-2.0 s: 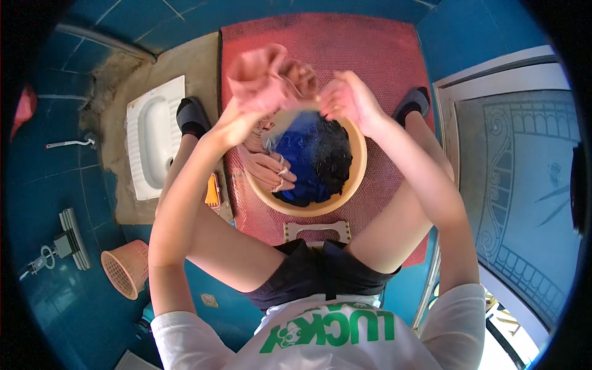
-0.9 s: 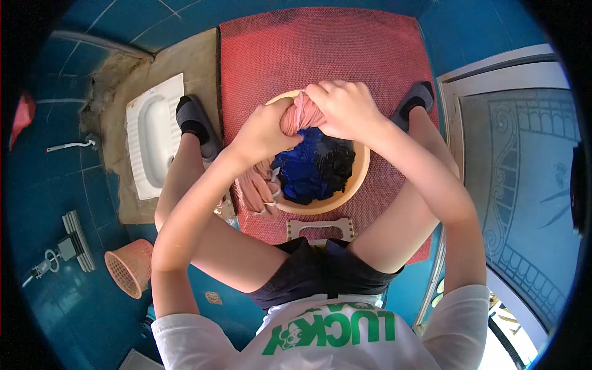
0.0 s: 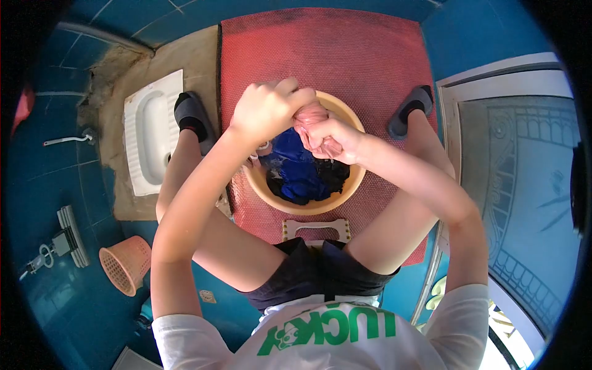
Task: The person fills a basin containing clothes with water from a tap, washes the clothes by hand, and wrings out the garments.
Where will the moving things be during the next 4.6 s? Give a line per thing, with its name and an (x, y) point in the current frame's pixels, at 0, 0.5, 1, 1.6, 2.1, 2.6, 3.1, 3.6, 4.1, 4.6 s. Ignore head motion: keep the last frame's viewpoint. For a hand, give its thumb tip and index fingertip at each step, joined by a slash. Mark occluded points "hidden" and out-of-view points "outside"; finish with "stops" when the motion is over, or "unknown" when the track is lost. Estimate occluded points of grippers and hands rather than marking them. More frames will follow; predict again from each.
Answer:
pink garment: (310, 117) (307, 109) (294, 129) (322, 49) stops
black garment: (333, 172) (333, 172) (333, 172) (333, 172) (333, 172) (378, 153) (458, 182) (389, 150) (378, 164) (439, 167)
left hand: (297, 110)/(304, 97) (292, 104)/(301, 89) (275, 123)/(280, 99) (258, 141)/(259, 122) (278, 168)/(280, 159) (315, 162)/(313, 153) (305, 133)/(306, 124) (248, 64)/(242, 18) (247, 150)/(257, 123) (300, 154)/(287, 115)
right hand: (308, 142)/(304, 134) (305, 133)/(308, 131) (312, 140)/(321, 143) (379, 68)/(387, 55) (368, 93)/(367, 84) (381, 110)/(377, 106) (369, 121)/(363, 115) (312, 115)/(309, 109) (326, 103)/(331, 105) (323, 117)/(323, 126)

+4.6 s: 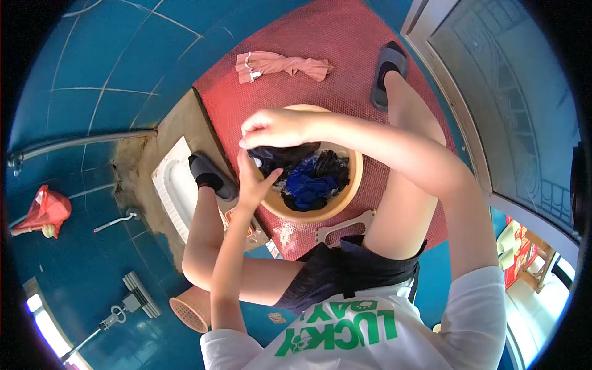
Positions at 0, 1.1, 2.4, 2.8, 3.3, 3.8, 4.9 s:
black garment: (278, 156) (275, 167) (249, 170) stops
left hand: (280, 172)/(255, 146) (291, 173)/(283, 158) (204, 213)/(207, 212) (272, 361)/(279, 361) (278, 357)/(285, 357) (267, 346)/(274, 347) (214, 239)/(223, 235)
right hand: (243, 148)/(256, 151) (273, 173)/(267, 172) (293, 157)/(284, 151) (279, 170)/(275, 168) (286, 164)/(282, 163) (290, 161)/(290, 158) (299, 149)/(297, 145)

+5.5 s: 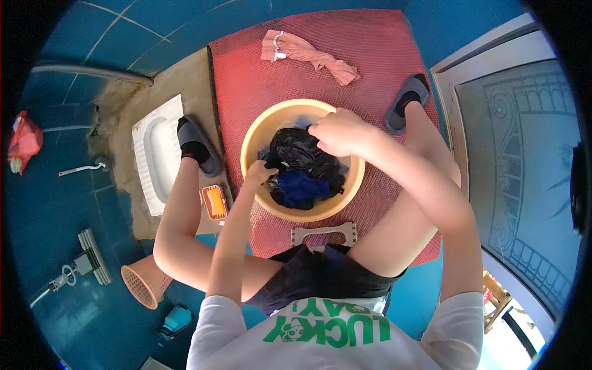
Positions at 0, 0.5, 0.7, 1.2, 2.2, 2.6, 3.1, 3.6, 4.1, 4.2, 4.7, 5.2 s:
black garment: (298, 152) (297, 163) (300, 158) (297, 130) (269, 143) (277, 143) (286, 153) (259, 141) (230, 132) (239, 131) (298, 163) (299, 165)
left hand: (277, 170)/(266, 163) (296, 160)/(294, 145) (292, 153)/(293, 125) (270, 149)/(267, 147) (245, 127)/(254, 127) (258, 130)/(257, 127) (286, 151)/(283, 130) (244, 143)/(247, 127) (158, 117)/(161, 111) (173, 117)/(176, 111) (293, 172)/(291, 140) (279, 160)/(274, 152)
right hand: (321, 144)/(321, 136) (300, 167)/(283, 129) (299, 151)/(291, 138) (318, 115)/(307, 99) (277, 155)/(284, 149) (298, 119)/(286, 115) (297, 142)/(277, 122) (285, 166)/(278, 128) (299, 108)/(299, 93) (310, 106)/(310, 90) (300, 165)/(293, 148) (329, 148)/(316, 131)

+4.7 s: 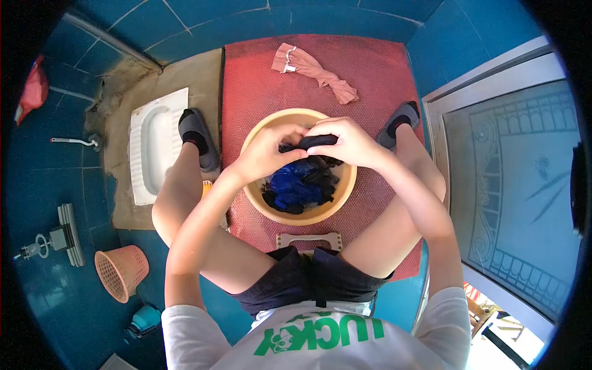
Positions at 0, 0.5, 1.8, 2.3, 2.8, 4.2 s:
black garment: (314, 150) (309, 155) (311, 149) (311, 148) (308, 143) (299, 150)
left hand: (305, 159)/(307, 131) (291, 150)/(287, 143) (296, 148)/(295, 135) (287, 145)/(284, 143) (253, 128)/(256, 128) (285, 152)/(288, 135)
right hand: (313, 153)/(309, 138) (335, 147)/(327, 129) (329, 157)/(305, 155) (342, 147)/(332, 147) (347, 132)/(346, 133) (316, 153)/(311, 141)

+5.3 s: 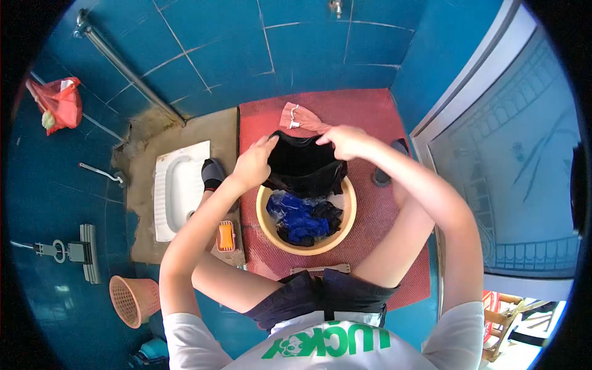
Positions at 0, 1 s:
black garment: (302, 166) (282, 84)
left hand: (261, 162)/(273, 137) (141, 16)/outside
right hand: (340, 151)/(318, 143) outside

